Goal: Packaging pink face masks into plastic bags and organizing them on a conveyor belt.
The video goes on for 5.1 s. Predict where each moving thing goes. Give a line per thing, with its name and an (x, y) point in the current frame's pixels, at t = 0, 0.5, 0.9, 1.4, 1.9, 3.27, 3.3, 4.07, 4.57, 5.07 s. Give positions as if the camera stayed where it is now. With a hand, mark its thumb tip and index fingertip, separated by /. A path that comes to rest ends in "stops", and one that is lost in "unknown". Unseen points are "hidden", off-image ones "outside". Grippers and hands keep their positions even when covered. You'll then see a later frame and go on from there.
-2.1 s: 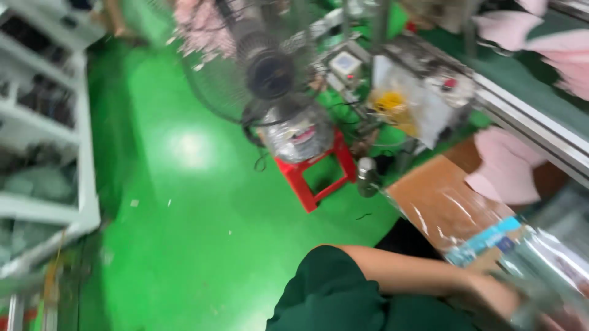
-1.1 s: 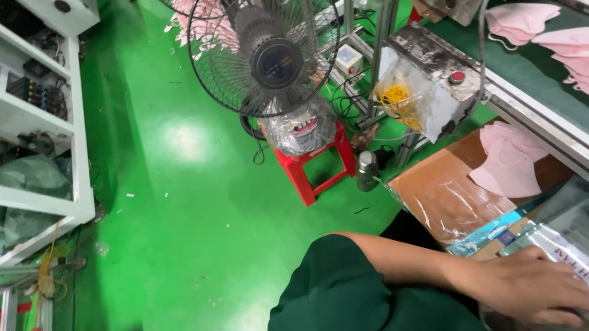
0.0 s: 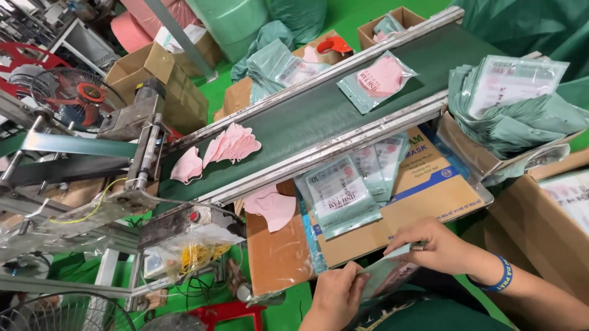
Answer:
plastic bag filled with pink masks: (388, 272) (353, 196) (313, 119) (313, 119) (313, 119) hidden hidden hidden hidden hidden
stack of pink face masks: (232, 145) (232, 145) (232, 145) (230, 160) (313, 175) (367, 249) (366, 247) (376, 291) (327, 255) (351, 264)
teal printed plastic bag: (337, 195) (337, 195) (337, 195) (337, 195) (337, 195) (337, 195) (337, 195) (339, 212) (351, 210) (326, 256)
left hand: (364, 279)/(359, 278) (299, 256)/(301, 253) (307, 244)/(303, 236) (245, 171)/(235, 151) (333, 200)/(311, 179) (365, 268)/(345, 238) (362, 271)/(341, 236) (367, 303)/(377, 278) (334, 259)/(335, 248) (372, 279)/(369, 251)
right hand: (403, 260)/(391, 251) (393, 212)/(386, 197) (406, 183)/(407, 163) (411, 211)/(405, 208) (323, 225)/(319, 183) (385, 266)/(373, 257) (382, 265)/(371, 251) (368, 238)/(366, 234) (355, 231)/(348, 222) (361, 279)/(338, 232)

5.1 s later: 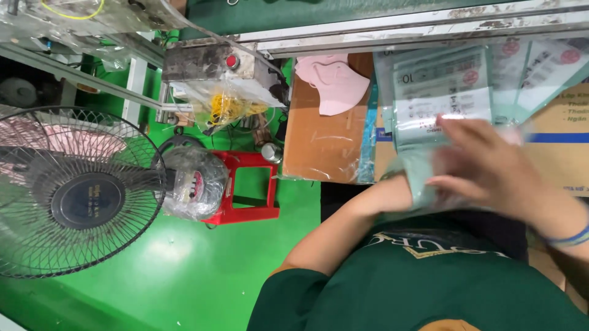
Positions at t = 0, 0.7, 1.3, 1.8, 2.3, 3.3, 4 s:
stack of pink face masks: (456, 179) (484, 188) (519, 21) outside outside hidden hidden
teal printed plastic bag: (451, 175) (487, 178) (514, 25) outside outside hidden hidden
stack of pink face masks: outside outside outside outside (446, 104) (422, 165) (419, 168)
left hand: (448, 186)/(460, 151) (438, 169)/(441, 139) outside outside (416, 137)/(396, 86) (424, 178)/(420, 129) (415, 166)/(408, 145)
right hand: (437, 184)/(439, 120) (468, 165)/(459, 154) unknown

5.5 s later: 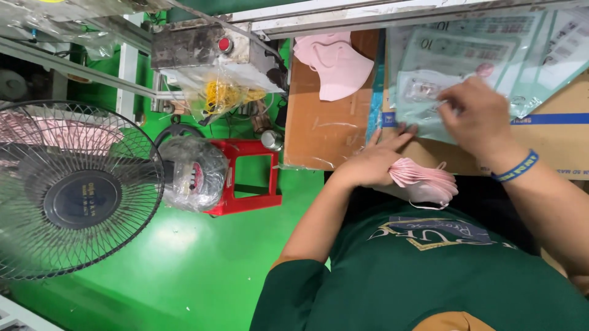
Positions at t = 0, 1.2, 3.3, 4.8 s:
stack of pink face masks: (423, 182) (462, 123) outside hidden
teal printed plastic bag: (446, 97) (452, 128) outside hidden
stack of pink face masks: hidden hidden outside (440, 139)
left hand: (397, 181)/(414, 168) (418, 149)/(429, 135) outside (421, 152)/(424, 122)
right hand: (437, 110)/(437, 103) (413, 179)/(407, 159) (574, 72)/(569, 67) (451, 161)/(451, 122)

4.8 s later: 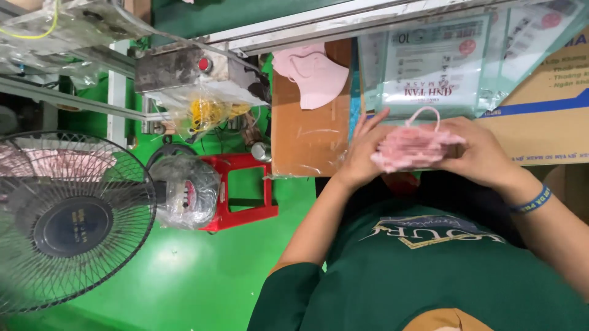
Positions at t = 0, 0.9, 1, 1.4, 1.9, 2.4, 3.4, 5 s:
stack of pink face masks: (414, 147) (426, 162) (422, 155) (429, 170) (432, 182) (399, 150) (453, 173) outside
teal printed plastic bag: (433, 69) (433, 69) (433, 69) (433, 69) (433, 76) (469, 93) (448, 166) outside
left hand: (402, 161)/(401, 132) (422, 167)/(415, 130) (415, 158)/(409, 130) (415, 204)/(398, 137) (416, 175)/(423, 135) (384, 151)/(395, 136) (433, 177)/(434, 165) outside
right hand: (429, 167)/(425, 131) (424, 161)/(416, 128) (424, 169)/(417, 143) (420, 199)/(412, 181) (439, 123)/(442, 117) (439, 112)/(423, 104) (453, 165)/(440, 144) (535, 75)/(533, 78)

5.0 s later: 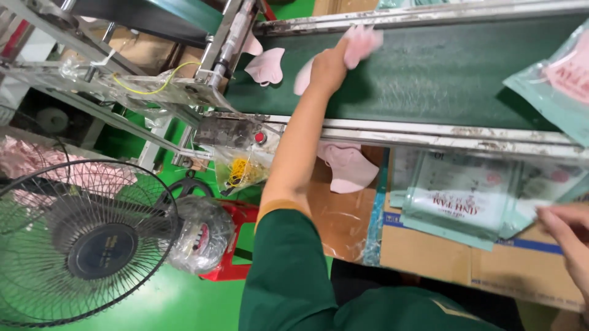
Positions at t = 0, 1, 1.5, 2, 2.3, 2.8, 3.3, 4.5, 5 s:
stack of pink face masks: (345, 53) (424, 247) (422, 259) (456, 240) (414, 312) (457, 299) (445, 271) (508, 324) (486, 326)
teal printed plastic bag: (458, 196) (458, 196) (458, 196) (458, 196) (458, 196) (471, 202) (476, 237) (501, 313) (484, 311)
left hand: (346, 62)/(352, 43) (403, 264)/(410, 212) (413, 257)/(409, 225) (426, 286)/(414, 214) (393, 293)/(405, 280) (433, 284)/(454, 271) (420, 264)/(433, 249) (459, 294)/(462, 283) (453, 299)/(451, 291)
right hand: (548, 223)/(546, 224) (434, 273)/(431, 229) (428, 249)/(425, 234) (440, 268)/(433, 246) (450, 264)/(446, 245) (472, 221)/(468, 213) (474, 239)/(463, 228) (490, 287)/(480, 272) (515, 299)/(501, 283)

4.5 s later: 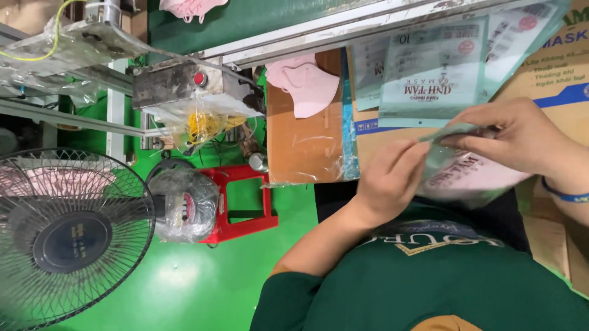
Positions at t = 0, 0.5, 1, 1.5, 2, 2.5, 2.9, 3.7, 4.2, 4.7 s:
stack of pink face masks: (474, 175) (456, 185) outside outside outside hidden hidden hidden hidden hidden
teal printed plastic bag: (465, 165) (452, 172) outside outside outside hidden hidden hidden hidden hidden
stack of pink face masks: (191, 7) (191, 7) (191, 7) (191, 7) (191, 7) outside outside (399, 143) (394, 151) (409, 156)
left hand: (423, 160)/(424, 148) (420, 168)/(417, 161) (395, 82)/(380, 50) (354, 147)/(342, 127) (354, 148)/(343, 131) (275, 14)/outside outside (389, 167)/(365, 96) (385, 165)/(377, 119) (403, 167)/(393, 132)
right hand: (456, 148)/(445, 137) (480, 152)/(466, 141) (503, 118)/(499, 127) (495, 125)/(493, 123) (480, 124)/(482, 120) (475, 128)/(476, 127) (489, 120)/(486, 120) (419, 153)/(415, 123) (408, 170)/(407, 127) (412, 160)/(414, 138)

